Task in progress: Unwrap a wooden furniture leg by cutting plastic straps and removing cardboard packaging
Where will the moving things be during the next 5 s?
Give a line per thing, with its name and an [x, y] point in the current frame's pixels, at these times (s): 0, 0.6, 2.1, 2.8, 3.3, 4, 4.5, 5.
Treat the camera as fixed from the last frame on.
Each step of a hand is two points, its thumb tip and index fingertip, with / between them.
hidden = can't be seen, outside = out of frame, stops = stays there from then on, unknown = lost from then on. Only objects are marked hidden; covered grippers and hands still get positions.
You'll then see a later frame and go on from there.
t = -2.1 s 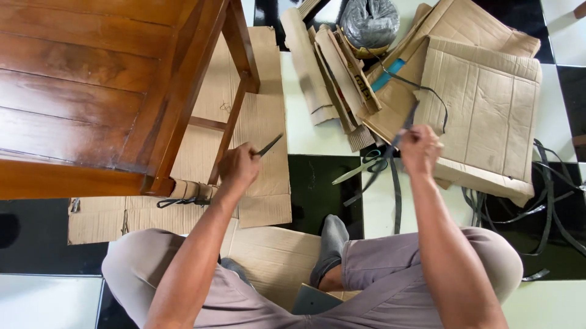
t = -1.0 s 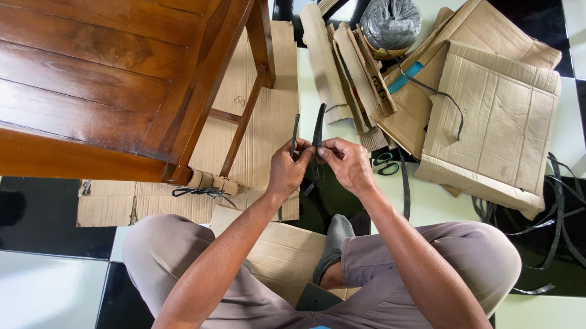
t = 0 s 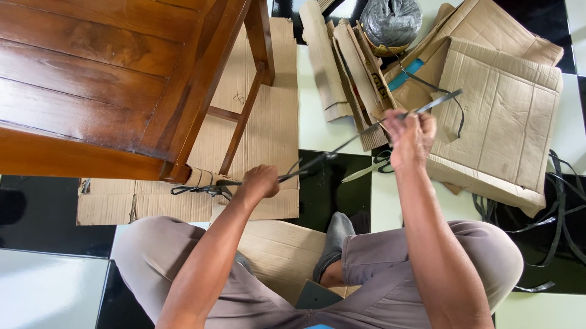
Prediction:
black plastic strip: [282, 178] [260, 191] [294, 158] [305, 141] [306, 141] [273, 142] [236, 165] [286, 165]
bunch of black plastic strips: [389, 121] [446, 85] [312, 153] [322, 143] [323, 144] [364, 157] [398, 132] [326, 163]
left hand: [272, 184]/[271, 185] [246, 207]/[243, 197] [295, 144]/[309, 128] [303, 146]/[302, 144] [305, 145]/[303, 146] [271, 152]/[267, 155] [240, 171]/[240, 171] [287, 149]/[288, 150]
right hand: [415, 115]/[416, 111] [431, 91]/[428, 91] [297, 159]/[298, 156] [310, 147]/[311, 148] [312, 148]/[314, 150] [386, 139]/[384, 138] [398, 126]/[421, 117] [316, 161]/[318, 164]

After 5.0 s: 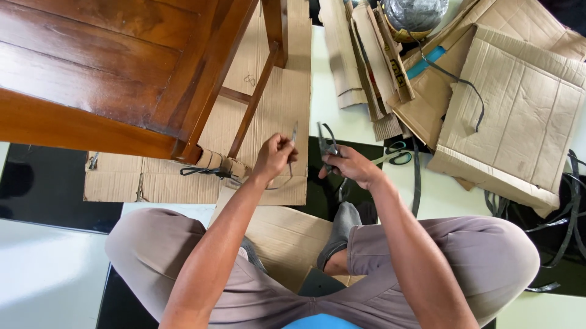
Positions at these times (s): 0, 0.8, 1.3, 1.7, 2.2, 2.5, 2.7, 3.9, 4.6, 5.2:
black plastic strip: [291, 160] [278, 170] [271, 196] [273, 144] [248, 161] [244, 170] [233, 184] [243, 209] [242, 201] [236, 205]
left hand: [293, 143]/[293, 144] [272, 146]/[273, 148] [244, 192]/[241, 195] [210, 190]/[209, 192] [229, 178]/[231, 174] [205, 178]/[212, 177] [219, 189]/[215, 192] [248, 205]/[246, 203] [244, 213]/[242, 204] [236, 209]/[238, 210]
right hand: [322, 158]/[324, 161] [286, 169]/[283, 176] [309, 172]/[313, 174] [289, 153]/[290, 156] [248, 165]/[249, 162] [250, 167]/[250, 166] [255, 176]/[255, 175] [247, 212]/[244, 208] [242, 199]/[240, 195] [241, 209]/[235, 205]

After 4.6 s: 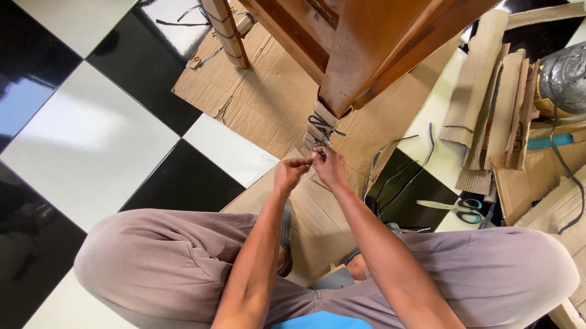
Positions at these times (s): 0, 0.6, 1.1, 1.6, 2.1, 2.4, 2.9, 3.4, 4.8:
black plastic strip: [313, 158] [311, 157] [310, 158] [311, 154] [310, 154] [314, 148] [318, 147] [317, 160] [314, 154]
left hand: [309, 169]/[310, 161] [306, 161]/[307, 163] [295, 148]/[309, 151] [308, 159]/[313, 151] [301, 158]/[300, 154] [297, 152]/[296, 152] [296, 157]/[294, 155] [319, 168]/[315, 166] [313, 160]/[311, 159]
right hand: [316, 156]/[314, 152] [316, 162]/[311, 156] [316, 157]/[314, 161] [315, 158]/[315, 160] [323, 158]/[322, 155] [338, 150]/[339, 151] [346, 151]/[348, 154] [321, 175]/[317, 176] [318, 157]/[314, 155]

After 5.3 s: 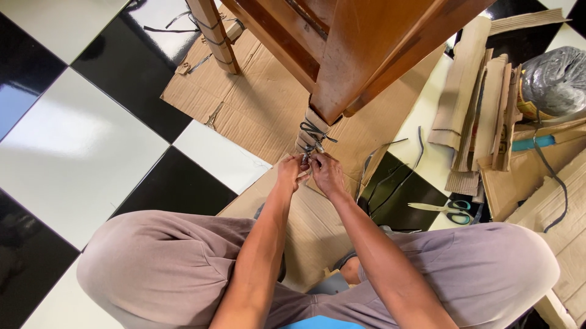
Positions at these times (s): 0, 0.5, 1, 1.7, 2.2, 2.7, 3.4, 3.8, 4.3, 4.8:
left hand: [303, 154]/[305, 157] [301, 157]/[304, 157] [303, 158]/[303, 158] [304, 157]/[304, 159] [306, 159]/[305, 157] [304, 159]/[303, 160] [294, 145]/[295, 147] [301, 151]/[298, 153] [307, 165]/[306, 166] [289, 161]/[287, 161]
right hand: [311, 160]/[310, 159] [310, 159]/[312, 159] [311, 161]/[307, 158] [310, 163]/[306, 159] [312, 162]/[307, 159] [311, 165]/[310, 162] [317, 165]/[316, 166] [310, 175]/[311, 177] [306, 187]/[307, 187] [312, 203]/[311, 202]

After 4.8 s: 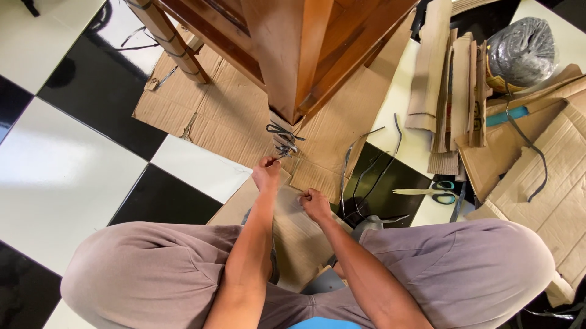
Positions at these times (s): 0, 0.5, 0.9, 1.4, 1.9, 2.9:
wooden chair: [284, 38] [284, 38] [284, 38] [284, 38] [292, 25] [286, 27]
black plastic strip: [283, 154] [285, 155] [285, 155] hidden hidden [252, 155]
left hand: [274, 160]/[272, 160] [279, 166]/[282, 166] [288, 168]/[282, 166] [297, 104]/[247, 89] [302, 82]/[236, 60] [236, 63]/[208, 31]
right hand: [302, 199]/[301, 198] [317, 191]/[316, 191] [340, 184]/[340, 180] [371, 103]/[375, 97] [384, 31]/outside outside

